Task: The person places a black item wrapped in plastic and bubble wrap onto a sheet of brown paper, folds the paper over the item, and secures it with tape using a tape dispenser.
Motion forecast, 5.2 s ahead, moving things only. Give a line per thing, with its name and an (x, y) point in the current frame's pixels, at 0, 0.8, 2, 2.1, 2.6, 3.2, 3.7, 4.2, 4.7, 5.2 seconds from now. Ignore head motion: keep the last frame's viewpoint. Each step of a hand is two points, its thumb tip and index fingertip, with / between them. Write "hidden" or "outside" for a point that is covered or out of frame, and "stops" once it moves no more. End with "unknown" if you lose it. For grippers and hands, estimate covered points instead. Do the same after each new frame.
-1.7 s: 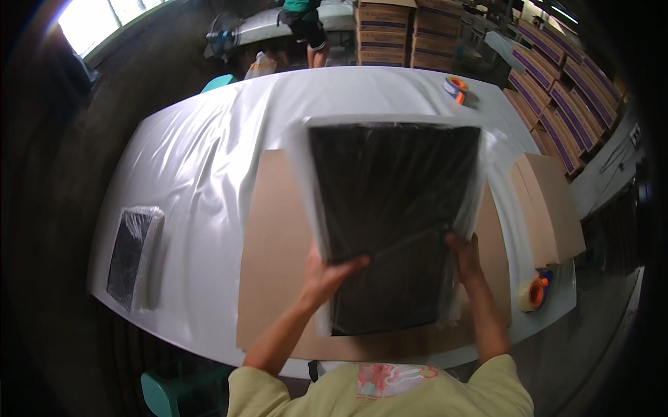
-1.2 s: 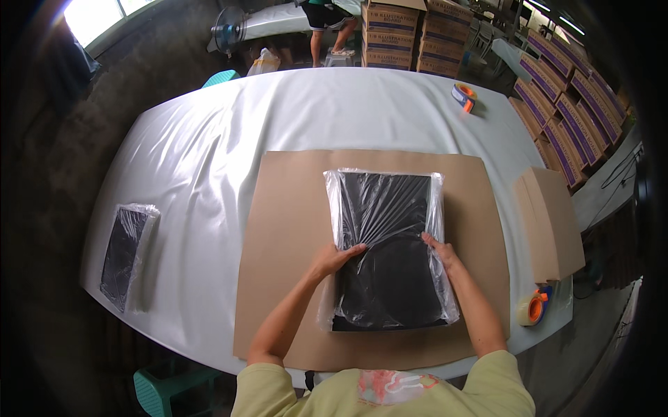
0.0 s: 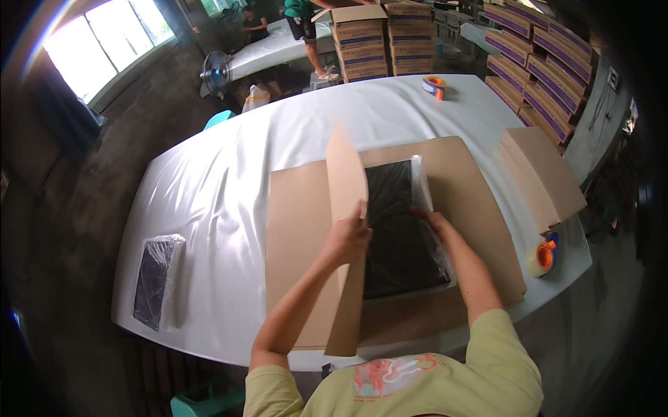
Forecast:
black rectangular item in clear plastic: (397, 231) (419, 233) (423, 220) stops
brown wrapping paper sheet: (384, 240) (402, 227) (421, 234) (408, 232) (400, 225) (399, 223) (395, 230) (395, 228) (406, 220) (412, 228)
left hand: (368, 230)/(359, 200) (395, 231)/(391, 205) (358, 244)/(348, 231) (327, 256)/(320, 254) (339, 258)/(336, 261) (334, 198)/(329, 203) (347, 283)/(347, 288) (372, 280)/(345, 255) (394, 260)/(381, 236) unknown
right hand: (413, 210)/(415, 218) (416, 217)/(422, 224) (407, 218)/(418, 220) (402, 217)/(415, 219) (407, 222)/(418, 225) (411, 221)/(419, 228) (414, 223)/(422, 232) (413, 222)/(420, 231) (414, 224)/(431, 222) (491, 245)/(509, 240)

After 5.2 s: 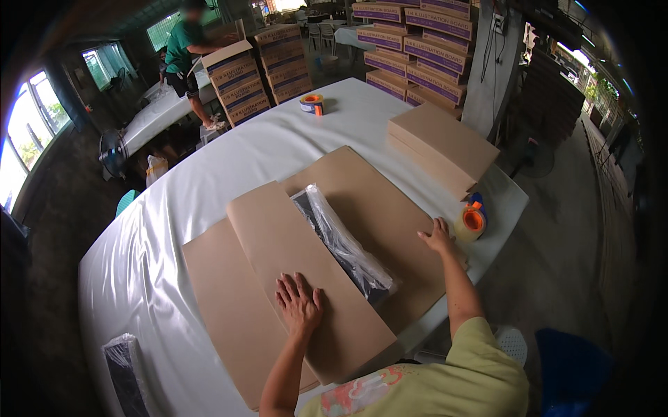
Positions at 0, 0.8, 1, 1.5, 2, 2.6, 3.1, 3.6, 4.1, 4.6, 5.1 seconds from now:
brown wrapping paper sheet: (321, 261) (329, 260) (332, 258) (322, 259) (351, 253) (348, 256) (334, 265) (329, 267) (314, 263) (306, 266) (318, 263)
right hand: (418, 233)/(435, 220) (424, 219)/(428, 202) (430, 214)/(434, 205) (410, 210)/(408, 208) (398, 209)/(399, 210) (408, 215)/(409, 214) (420, 220)/(423, 217) (379, 265)/(380, 265) (327, 306)/(338, 304) (335, 305)/(344, 305) (368, 258)/(376, 250)

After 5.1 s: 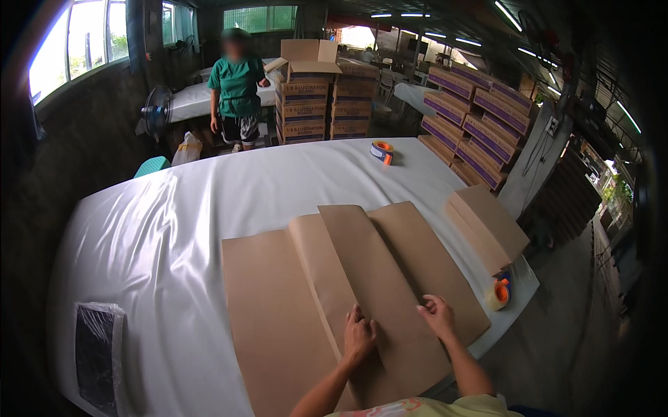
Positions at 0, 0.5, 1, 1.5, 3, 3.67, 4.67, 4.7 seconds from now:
brown wrapping paper sheet: (371, 302) (367, 297) (364, 296) (367, 298) (366, 306) (360, 306) (358, 294) (358, 294)
orange and blue tape dispenser with tan roll: (499, 292) (499, 292) (499, 292) (499, 292) (499, 294) (507, 262) (359, 238) (356, 238)
left hand: (373, 322)/(367, 324) (370, 325)/(364, 325) (368, 324)/(363, 325) (372, 322)/(367, 324) (355, 322)/(353, 305) (367, 329)/(366, 305) (354, 223)/(333, 201) (357, 219)/(338, 197)
right hand: (419, 307)/(426, 301) (395, 268)/(398, 271) (389, 266)/(390, 274) (410, 279)/(404, 277) (499, 296)/(503, 290) (511, 265)/(528, 261) (341, 256)/(370, 242) (338, 257)/(365, 242)

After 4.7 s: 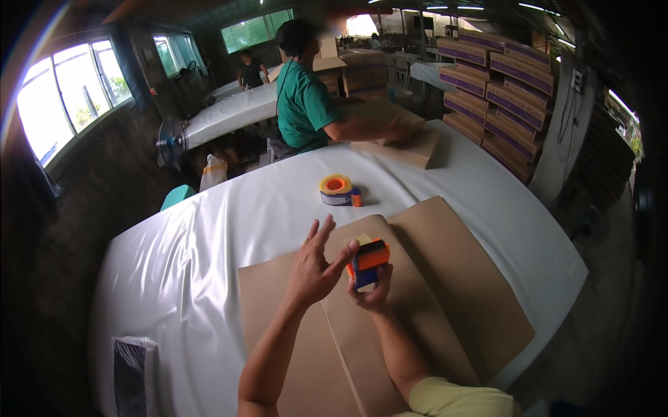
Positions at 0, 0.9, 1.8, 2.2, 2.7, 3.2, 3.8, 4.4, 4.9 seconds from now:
orange and blue tape dispenser with tan roll: (366, 261) (337, 245) (364, 329) (366, 328) (371, 337) (398, 412) outside (520, 326) (521, 323)
left hand: (353, 248)/(331, 221) (322, 164)/(316, 144) (355, 279)/(346, 260) (342, 268)/(322, 246) (361, 303)/(370, 290) (369, 297)/(361, 270) (381, 299)/(374, 272) (388, 394)/(401, 374) (367, 391)/(401, 372)
right hand: (351, 280)/(377, 264) (327, 280)/(339, 233) (361, 324)/(362, 306) (358, 324)/(360, 307) (360, 332)/(362, 305) (401, 408)/(412, 390) outside (536, 320)/(528, 312) (500, 369)/(497, 365)

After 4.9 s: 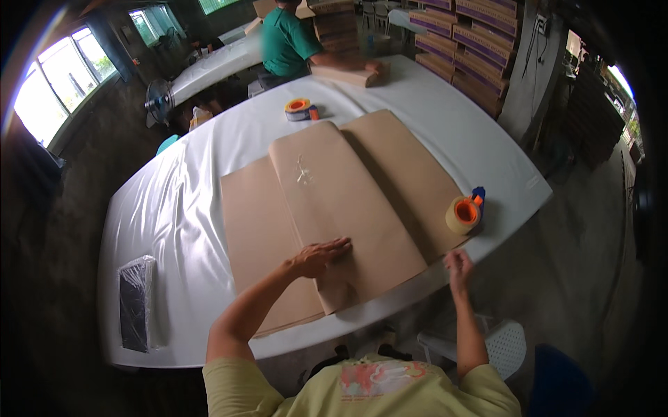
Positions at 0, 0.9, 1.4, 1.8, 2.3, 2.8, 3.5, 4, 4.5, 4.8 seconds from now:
left hand: (322, 264)/(349, 244) (321, 283)/(351, 246) (322, 284)/(343, 255) (322, 281)/(339, 260) (324, 279)/(302, 257) (351, 290)/(326, 281) (316, 260)/(326, 274) (317, 256)/(328, 276) (326, 259)/(333, 268) (374, 297)/(377, 300)
right hand: (449, 254)/(447, 252) (352, 290)/(359, 285) (365, 276)/(372, 268) (415, 309)/(422, 310) (401, 239)/(399, 213) (400, 258)/(405, 234) (407, 281)/(398, 262) (402, 217)/(405, 231) (400, 253)/(402, 260) (396, 263)/(402, 268)

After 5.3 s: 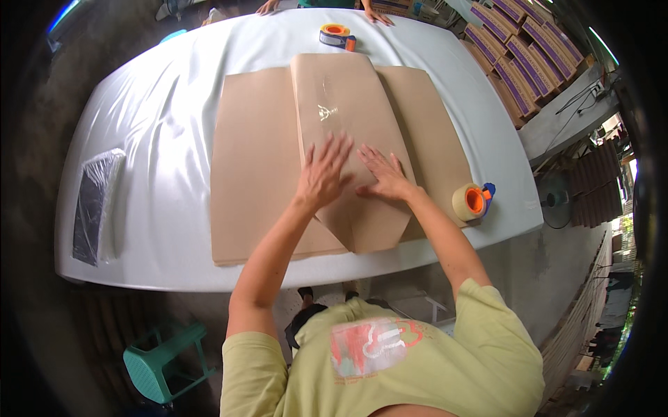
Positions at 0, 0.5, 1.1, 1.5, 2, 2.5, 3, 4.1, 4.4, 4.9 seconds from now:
brown wrapping paper sheet: (350, 146) (347, 140) (354, 136) (358, 137) (359, 138) (358, 140) (349, 140) (356, 135) (361, 132) (356, 128)
left hand: (352, 173)/(349, 142) (336, 219)/(346, 178) (355, 213)/(361, 171) (352, 214)/(365, 176) (353, 209)/(366, 170) (351, 207)/(364, 172) (316, 209)/(332, 177) (345, 196)/(343, 180) (391, 206)/(368, 180) (399, 228)/(371, 182)
right hand: (360, 188)/(367, 149) (374, 210)/(359, 176) (398, 201)/(381, 186) (395, 200)/(383, 186) (378, 254)/(365, 241) (372, 226)/(372, 226) (371, 206)/(366, 202) (370, 195)/(384, 165) (378, 174)/(389, 160) (465, 207)/(477, 205)

